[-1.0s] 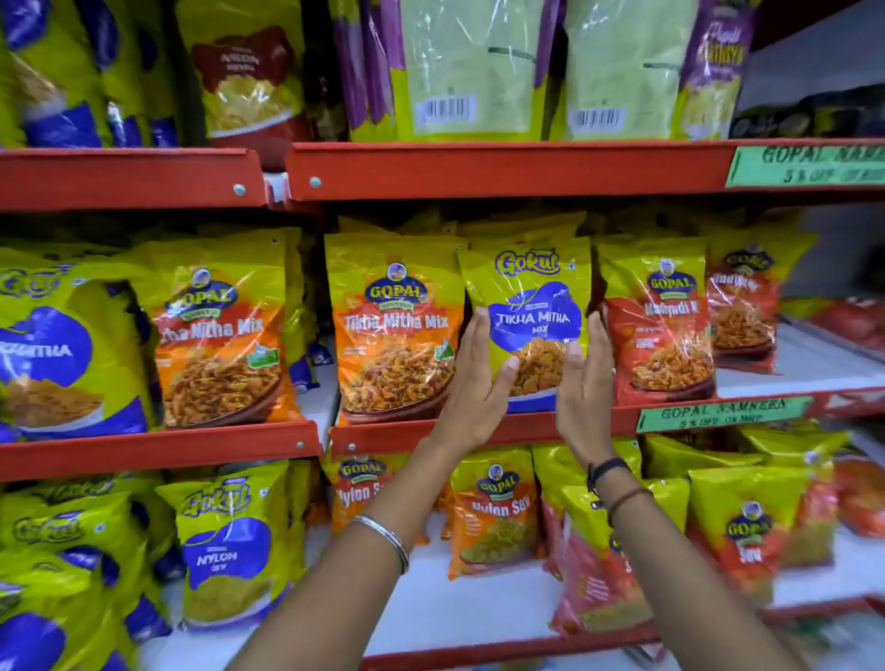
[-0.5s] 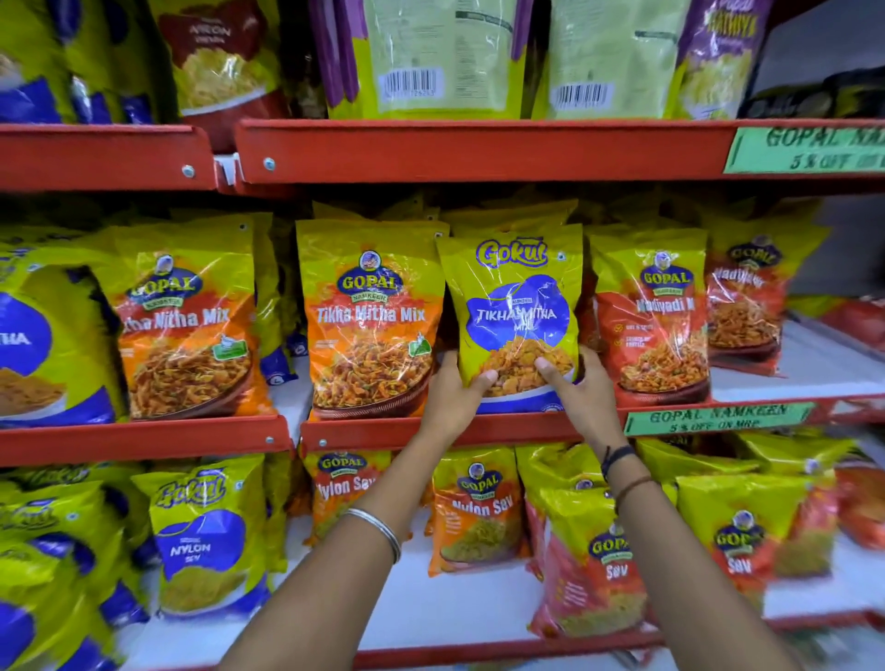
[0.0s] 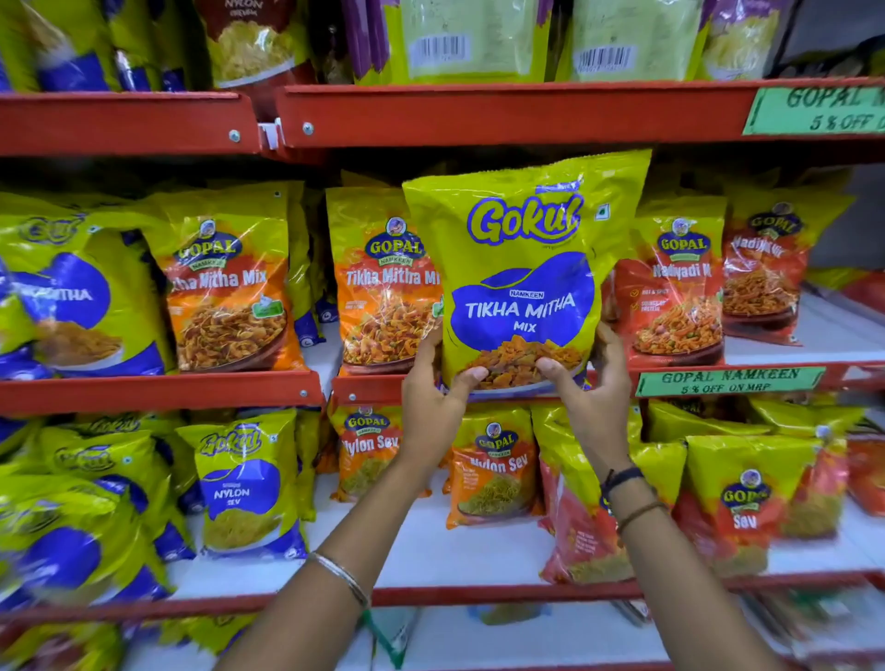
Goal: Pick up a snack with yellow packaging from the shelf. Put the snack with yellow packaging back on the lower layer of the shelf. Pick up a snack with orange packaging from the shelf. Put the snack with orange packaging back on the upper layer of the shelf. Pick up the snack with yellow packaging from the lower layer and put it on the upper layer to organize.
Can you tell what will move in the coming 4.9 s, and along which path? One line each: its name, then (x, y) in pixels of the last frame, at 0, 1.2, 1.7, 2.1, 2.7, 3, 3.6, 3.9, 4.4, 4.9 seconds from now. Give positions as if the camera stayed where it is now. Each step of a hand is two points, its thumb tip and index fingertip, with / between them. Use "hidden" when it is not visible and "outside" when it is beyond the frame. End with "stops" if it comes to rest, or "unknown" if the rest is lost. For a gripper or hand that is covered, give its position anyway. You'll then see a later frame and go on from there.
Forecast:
yellow and blue Gokul Tikha Mitha Mix bag: (523, 281) (404, 505) (404, 512) (404, 512) (404, 512) (404, 512) (404, 512) (404, 512) (404, 512) (402, 503)
orange Gopal Tikha Mitha Mix bag: (224, 284) (224, 284) (224, 284) (225, 280) (279, 311) (353, 383) (513, 291) (551, 259) (534, 282) (534, 282)
left hand: (481, 367)/(459, 328) (370, 539)/(357, 516) (191, 339)/(169, 311) (206, 337)/(190, 320) (236, 389)/(211, 355) (323, 454)/(299, 424) (477, 373)/(439, 331) (524, 325)/(485, 296) (493, 342)/(476, 322) (389, 544)/(355, 508)
right hand: (540, 357)/(578, 320) (401, 529)/(436, 505) (270, 343)/(296, 318) (234, 338)/(282, 317) (291, 392)/(326, 365) (374, 455)/(393, 435) (518, 374)/(545, 339) (563, 326)/(589, 297) (572, 340)/(589, 325) (408, 539)/(430, 501)

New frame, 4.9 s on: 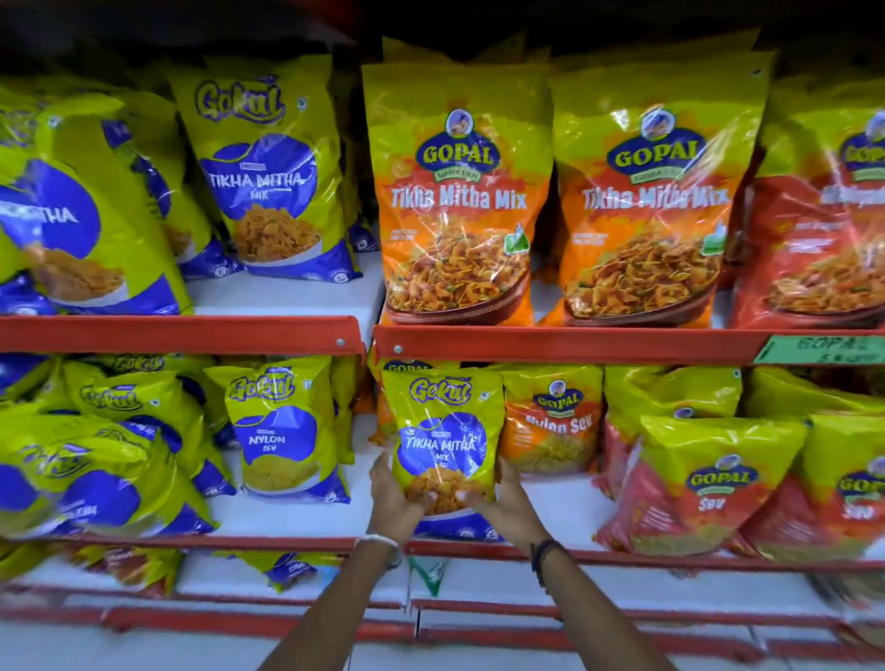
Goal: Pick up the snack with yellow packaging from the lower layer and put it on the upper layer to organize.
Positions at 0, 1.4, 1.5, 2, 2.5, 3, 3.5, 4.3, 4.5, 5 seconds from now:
yellow and blue Gokul Tikha Mitha Mix bag: (445, 451) (266, 333) (248, 284) (253, 203) (273, 212) (291, 216) (261, 205) stops
orange Gopal Tikha Mitha Mix bag: (650, 194) (650, 194) (650, 194) (650, 194) (650, 194) (650, 194) (650, 194) (650, 194) (650, 194) (634, 211)
left hand: (435, 497)/(398, 456) (166, 404)/(177, 376) (150, 367)/(160, 333) (195, 266)/(186, 236) (186, 175)/(176, 168) (179, 122)/(186, 145) (245, 229)/(225, 176) (459, 235)/(449, 177) (463, 233)/(453, 177) (563, 109)/(533, 125)
right hand: (456, 496)/(479, 455) (230, 420)/(286, 370) (221, 383)/(270, 331) (242, 277)/(291, 231) (278, 185)/(323, 191) (339, 123)/(345, 139) (264, 220)/(287, 168) (483, 244)/(503, 192) (487, 242)/(501, 190) (749, 111)/(732, 144)

